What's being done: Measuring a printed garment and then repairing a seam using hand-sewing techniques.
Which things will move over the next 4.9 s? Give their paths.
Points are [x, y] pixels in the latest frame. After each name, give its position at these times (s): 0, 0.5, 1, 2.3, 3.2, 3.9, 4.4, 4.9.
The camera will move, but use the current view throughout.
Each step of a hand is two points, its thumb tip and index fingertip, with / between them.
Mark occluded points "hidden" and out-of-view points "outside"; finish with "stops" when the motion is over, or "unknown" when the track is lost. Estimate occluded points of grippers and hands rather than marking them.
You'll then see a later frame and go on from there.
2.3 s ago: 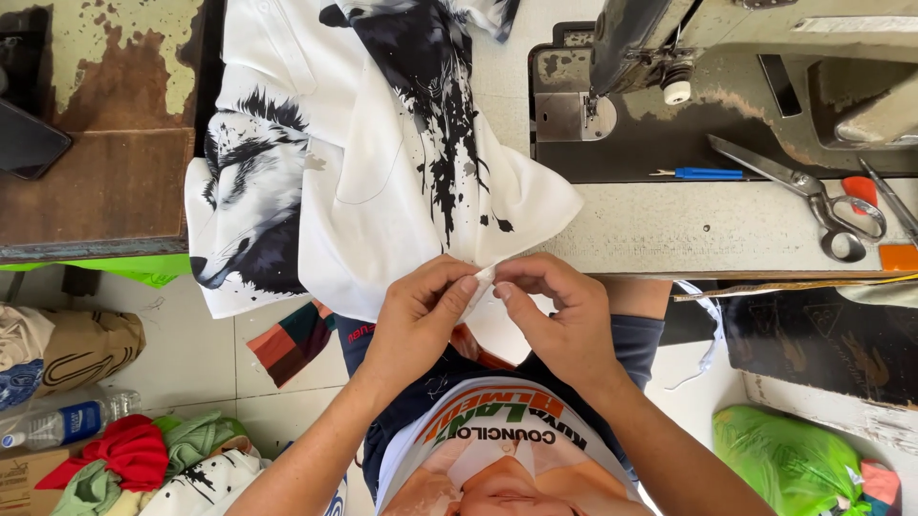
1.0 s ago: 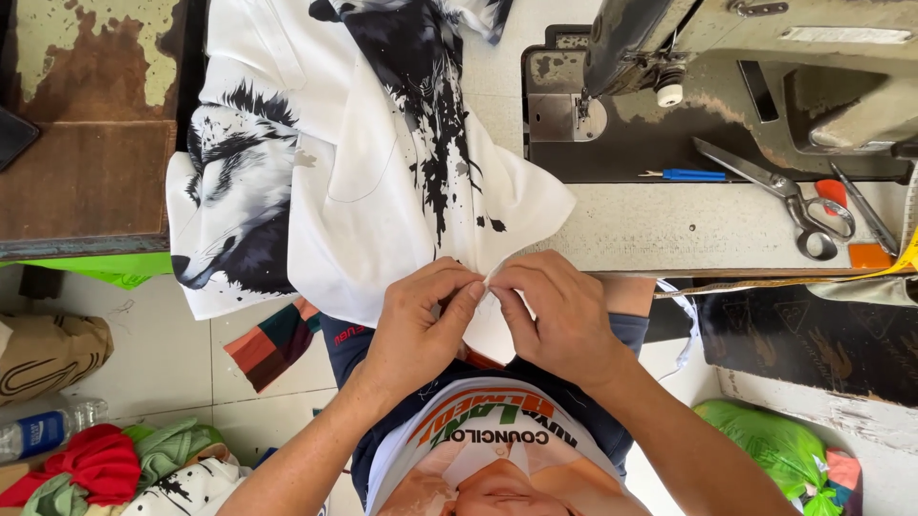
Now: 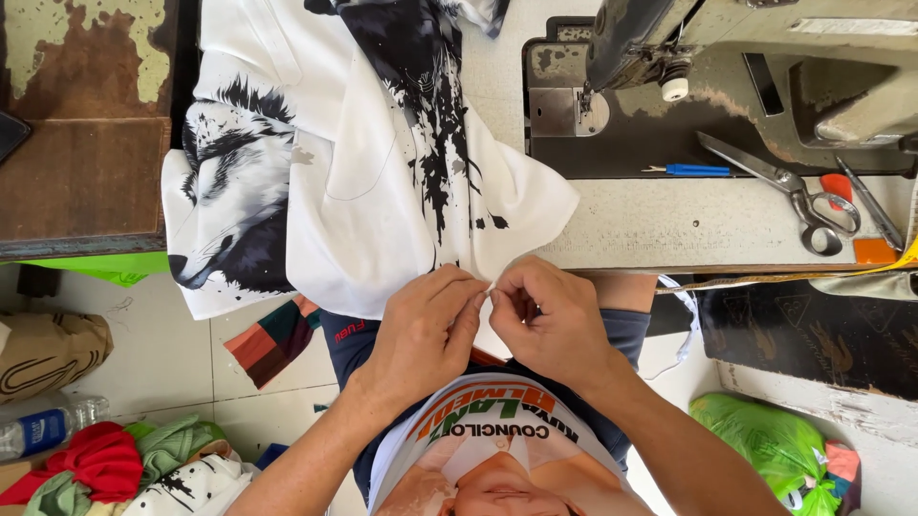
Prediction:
left hand: [479, 290]/[490, 292] [473, 281]/[471, 246] [469, 279]/[472, 275] [487, 303]/[493, 300] [494, 302]/[496, 307] [486, 305]/[492, 310] [535, 354]/[519, 282] [478, 281]/[473, 246]
right hand: [494, 288]/[502, 302] [484, 277]/[480, 288] [482, 282]/[479, 294] [514, 307]/[505, 318] [506, 312]/[503, 313] [499, 312]/[502, 320] [505, 308]/[500, 311] [498, 269]/[486, 252]

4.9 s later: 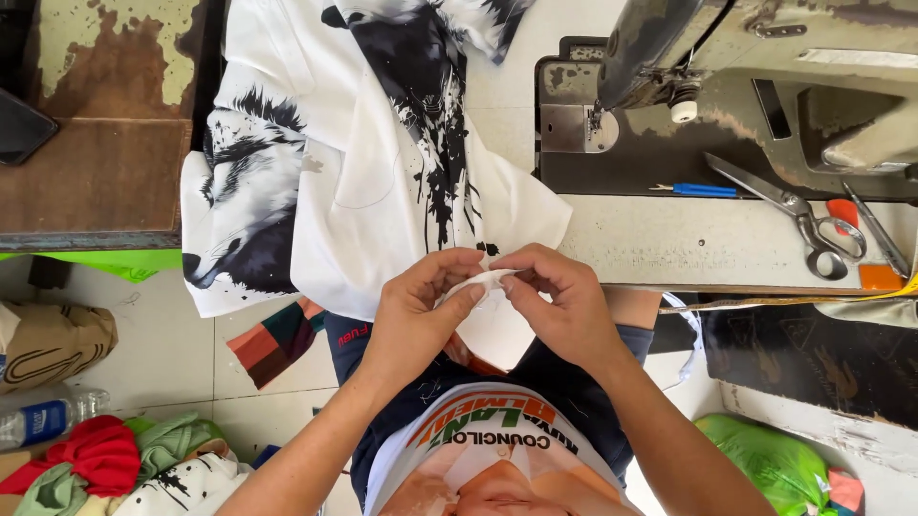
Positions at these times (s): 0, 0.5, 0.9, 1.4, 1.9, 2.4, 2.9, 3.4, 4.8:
left hand: [483, 291]/[479, 257] [476, 288]/[472, 246] [482, 293]/[481, 253] [467, 289]/[469, 278] [510, 328]/[512, 319] [510, 310]/[502, 317] [506, 305]/[514, 304] [500, 307]/[505, 312] [486, 269]/[501, 269]
right hand: [503, 280]/[492, 262] [524, 270]/[506, 243] [504, 281]/[498, 281] [577, 225]/[563, 234] [517, 306]/[507, 310] [516, 323]/[509, 321] [515, 314]/[507, 318] [516, 319]/[509, 324] [518, 269]/[504, 263]

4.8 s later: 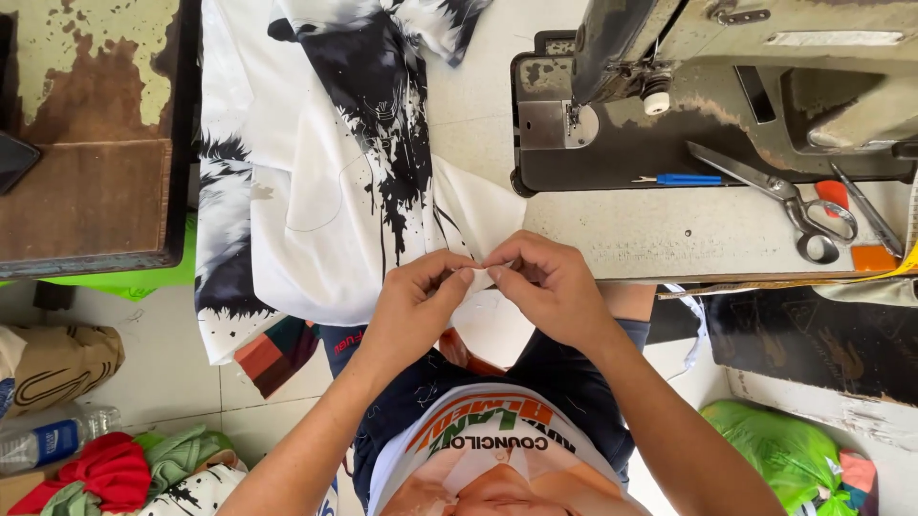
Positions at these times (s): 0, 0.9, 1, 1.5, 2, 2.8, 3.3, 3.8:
left hand: [465, 272]/[482, 272] [462, 261]/[484, 265] [460, 257]/[479, 260] [463, 255]/[481, 258] [463, 254]/[481, 257] [491, 295]/[495, 287] [488, 284]/[489, 288] [448, 226]/[449, 219]
right hand: [498, 270]/[484, 266] [495, 255]/[490, 262] [514, 245]/[509, 258] [507, 266]/[507, 276] [514, 262]/[511, 277] [509, 296]/[501, 294] [502, 305]/[495, 301] [507, 302]/[501, 303]

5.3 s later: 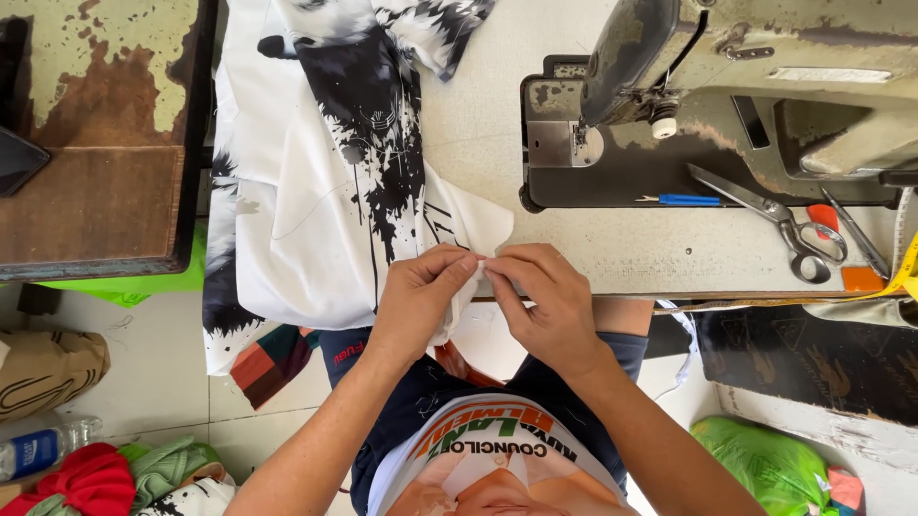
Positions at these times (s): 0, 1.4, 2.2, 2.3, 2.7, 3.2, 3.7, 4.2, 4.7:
white shirt with black wolf print: [337, 179] [324, 179] [330, 176] [326, 177] [320, 179] [344, 255] [399, 480] [390, 399] [387, 406]
left hand: [473, 254]/[488, 259] [480, 287]/[481, 285] [489, 274]/[479, 266] [505, 289]/[480, 269] [495, 250]/[478, 260] [443, 214]/[410, 209] [414, 414]/[411, 309] [423, 331]/[428, 298] [457, 322]/[459, 305]
right hand: [495, 266]/[486, 261] [489, 295]/[479, 282] [492, 288]/[481, 280] [494, 284]/[480, 281] [495, 280]/[485, 277] [677, 393]/[654, 359] [478, 325]/[463, 334] [495, 307]/[482, 311] [504, 309]/[491, 320]

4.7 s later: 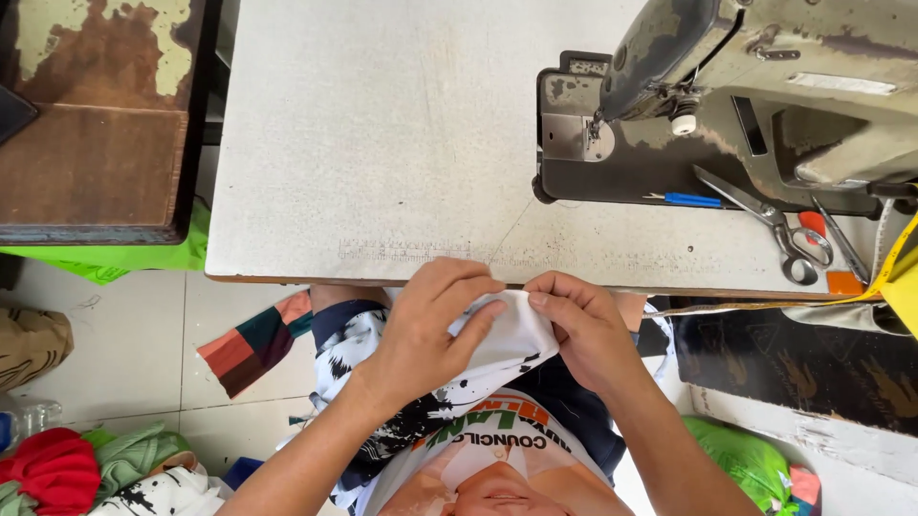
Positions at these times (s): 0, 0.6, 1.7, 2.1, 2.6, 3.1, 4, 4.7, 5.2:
white shirt with black wolf print: [423, 384] [421, 398] [404, 369] [402, 365] [415, 379] [415, 381] [414, 372] [416, 377] [402, 365]
left hand: [500, 303]/[505, 286] [497, 312]/[507, 313] [512, 339]/[521, 340] [514, 348]/[515, 350] [477, 325]/[480, 320] [504, 338]/[518, 336] [502, 323]/[518, 315] [484, 324]/[489, 334] [509, 337]/[517, 339]
right hand: [535, 296]/[521, 306] [530, 320]/[528, 317] [544, 345]/[544, 358] [536, 351]/[536, 364] [535, 346]/[543, 357] [530, 350]/[521, 348] [544, 333]/[532, 332] [539, 345]/[527, 346] [551, 334]/[542, 338]

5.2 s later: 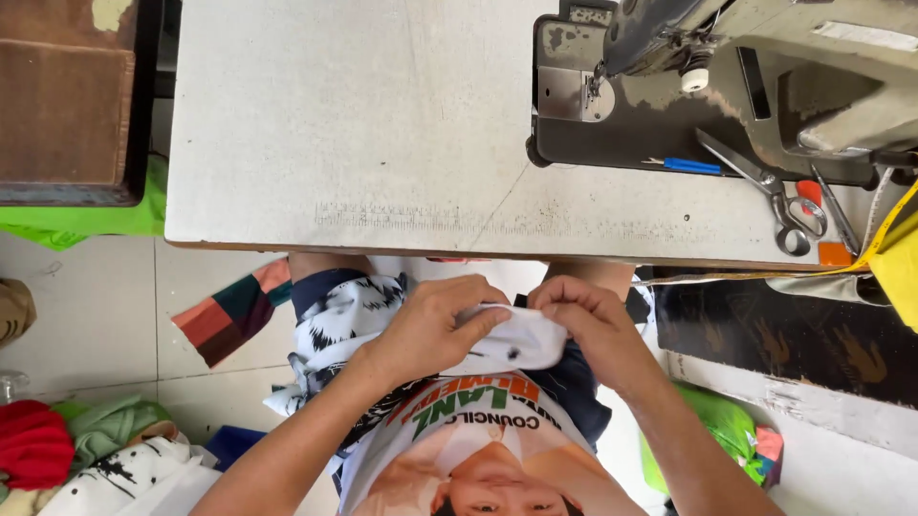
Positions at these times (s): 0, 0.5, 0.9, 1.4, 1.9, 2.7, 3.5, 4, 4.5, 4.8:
white shirt with black wolf print: [387, 337] [381, 335] [382, 335] [385, 330] [387, 333] [393, 336] [399, 335] [405, 346] [382, 338] [385, 333]
left hand: [502, 309]/[510, 311] [501, 316]/[507, 315] [507, 321]/[516, 323] [484, 307]/[492, 311] [511, 323]/[520, 299] [500, 310]/[511, 308] [480, 283]/[486, 303] [512, 308]/[516, 307] [503, 318]/[508, 319] [510, 324]/[520, 324]
right hand: [544, 305]/[535, 309] [524, 327]/[526, 332] [525, 325]/[534, 331] [529, 315]/[533, 329] [532, 311]/[532, 305] [522, 321]/[514, 321] [527, 306]/[514, 307] [543, 315]/[539, 322] [524, 321]/[525, 317] [527, 320]/[534, 332]

